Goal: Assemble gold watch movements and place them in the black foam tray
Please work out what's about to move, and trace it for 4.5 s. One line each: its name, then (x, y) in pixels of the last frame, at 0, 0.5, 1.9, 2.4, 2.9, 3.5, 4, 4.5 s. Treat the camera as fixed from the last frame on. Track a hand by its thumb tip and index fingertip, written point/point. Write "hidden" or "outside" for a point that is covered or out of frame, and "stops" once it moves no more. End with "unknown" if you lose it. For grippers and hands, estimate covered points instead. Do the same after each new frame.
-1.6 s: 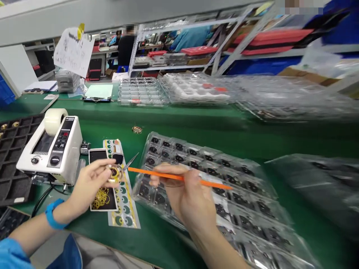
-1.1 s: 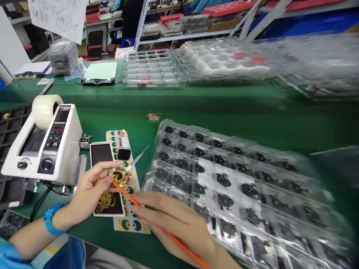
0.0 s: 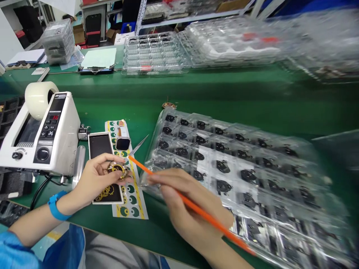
orange plastic stick: (188, 202) (179, 225) (133, 203) (153, 203) (138, 211) (181, 125) (157, 182) (161, 219)
gold watch case: (117, 170) (118, 175) (118, 162) (124, 170) (131, 174) (111, 161) (121, 166) (128, 173)
left hand: (129, 173)/(125, 164) (130, 176)/(126, 170) (117, 161)/(120, 152) (125, 173)/(132, 163) (131, 178)/(136, 165) (118, 164)/(114, 149) (123, 167)/(125, 175) (124, 174)/(124, 180)
right hand: (155, 183)/(141, 182) (158, 191)/(143, 189) (124, 191)/(115, 193) (133, 183)/(129, 179) (126, 192)/(115, 189) (178, 127)/(172, 129) (146, 160)/(134, 153) (145, 188)/(128, 187)

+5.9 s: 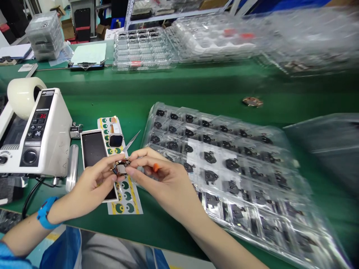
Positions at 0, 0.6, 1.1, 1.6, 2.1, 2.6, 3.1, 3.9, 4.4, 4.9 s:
orange plastic stick: (155, 168) (140, 170) (134, 168) (147, 212) (143, 190) (143, 190) (159, 187) (148, 183) hidden hidden
gold watch case: (121, 167) (119, 168) (118, 170) (116, 174) (115, 174) (113, 178) (117, 179) (113, 168) hidden hidden
left hand: (117, 176)/(129, 156) (123, 174)/(121, 163) (121, 168)/(116, 163) (120, 174)/(108, 171) (122, 179)/(121, 168) (118, 179)/(121, 169) (122, 177)/(112, 175) (117, 169)/(116, 174) (18, 193)/(43, 190) (40, 199)/(40, 216)
right hand: (128, 166)/(127, 175) (125, 167)/(124, 174) (122, 166)/(123, 170) (121, 188)/(115, 192) (126, 175)/(117, 175) (123, 176)/(118, 176) (132, 172)/(129, 170) (121, 169)/(132, 194) unknown

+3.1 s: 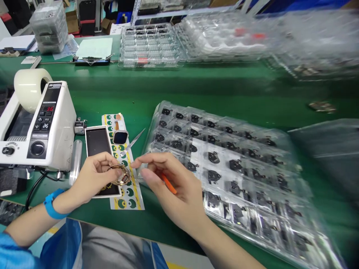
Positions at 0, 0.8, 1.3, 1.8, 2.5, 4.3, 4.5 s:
orange plastic stick: (167, 182) (155, 179) hidden hidden (152, 174) (150, 119) (160, 129)
gold watch case: (120, 175) (116, 164) hidden hidden (125, 175) (134, 85) (134, 85)
piece of clear tape: hidden hidden hidden (54, 172) (124, 178) hidden hidden
left hand: (128, 172)/(118, 170) (123, 165)/(122, 169) (23, 185)/(46, 183) (48, 190)/(48, 207) (123, 176)/(112, 192) outside unknown
right hand: (140, 167)/(137, 165) (129, 164)/(137, 190) unknown

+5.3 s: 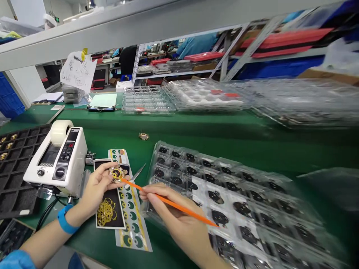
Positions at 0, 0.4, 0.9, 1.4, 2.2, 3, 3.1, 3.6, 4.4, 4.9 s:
orange plastic stick: (168, 202) (156, 219) (162, 214) (150, 222) (149, 208) (135, 224) (131, 219) (178, 150) (165, 190) (160, 191)
gold watch case: (117, 173) (119, 178) (126, 183) (124, 186) (125, 191) (110, 171) (108, 171) (110, 174) (123, 183) (127, 187)
small black watch component: hidden hidden hidden hidden hidden hidden hidden hidden (140, 181) (131, 188)
left hand: (118, 173)/(119, 164) (117, 175)/(121, 167) (127, 185)/(128, 173) (127, 187)/(128, 176) (129, 202)/(133, 184) (114, 181)/(114, 165) (113, 177)/(109, 161) (116, 181)/(112, 165) (123, 187)/(127, 174) (126, 192)/(133, 176)
right hand: (151, 192)/(143, 194) (146, 211)/(129, 206) (143, 200)/(133, 188) (145, 213)/(127, 205) (135, 192)/(132, 192) (125, 205)/(127, 215) (122, 207)/(122, 216) (177, 153)/(179, 151) (142, 181)/(139, 187) (136, 187)/(134, 193)

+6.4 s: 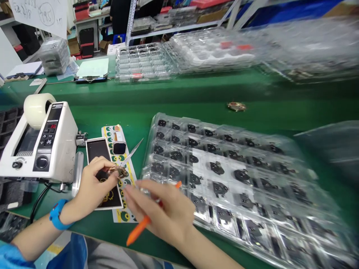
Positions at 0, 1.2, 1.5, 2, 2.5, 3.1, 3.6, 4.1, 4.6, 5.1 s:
orange plastic stick: (154, 213) (147, 194) (144, 194) (151, 207) (150, 189) hidden hidden (148, 178) stops
gold watch case: (117, 173) (117, 178) (121, 175) (113, 182) (115, 177) hidden hidden (123, 187) stops
piece of clear tape: hidden hidden hidden hidden hidden hidden (49, 185) (122, 184) (125, 188) (124, 185)
left hand: (117, 171)/(118, 174) (123, 183)/(128, 174) (126, 175)/(116, 174) (128, 190)/(114, 184) (127, 178)/(120, 182) (54, 203)/(68, 191) (38, 195)/(40, 208) (122, 181)/(114, 193) (120, 182)/(110, 195) (115, 178)/(106, 187)
right hand: (130, 186)/(124, 186) (128, 178)/(125, 177) (126, 178)/(128, 177) (126, 184)/(126, 195) (128, 174)/(139, 196) unknown

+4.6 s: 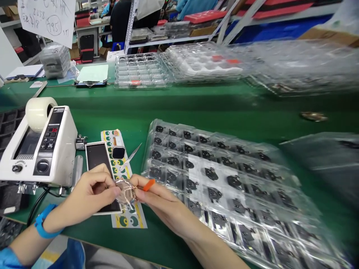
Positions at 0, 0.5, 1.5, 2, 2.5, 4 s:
orange plastic stick: (149, 185) (146, 184) (153, 152) (110, 131) (150, 156) (162, 208)
gold watch case: (125, 191) (124, 189) (135, 149) (129, 137) (124, 126) (124, 126)
gold watch case: hidden hidden hidden outside outside (106, 167)
left hand: (121, 188)/(111, 200) (115, 183)/(107, 192) (75, 208)/(86, 190) outside outside (105, 167)/(111, 155)
right hand: (134, 187)/(135, 201) (134, 184)/(134, 198) (137, 151)/(133, 156) (96, 132)/(102, 137) (135, 163)/(134, 165) (137, 194)/(124, 196)

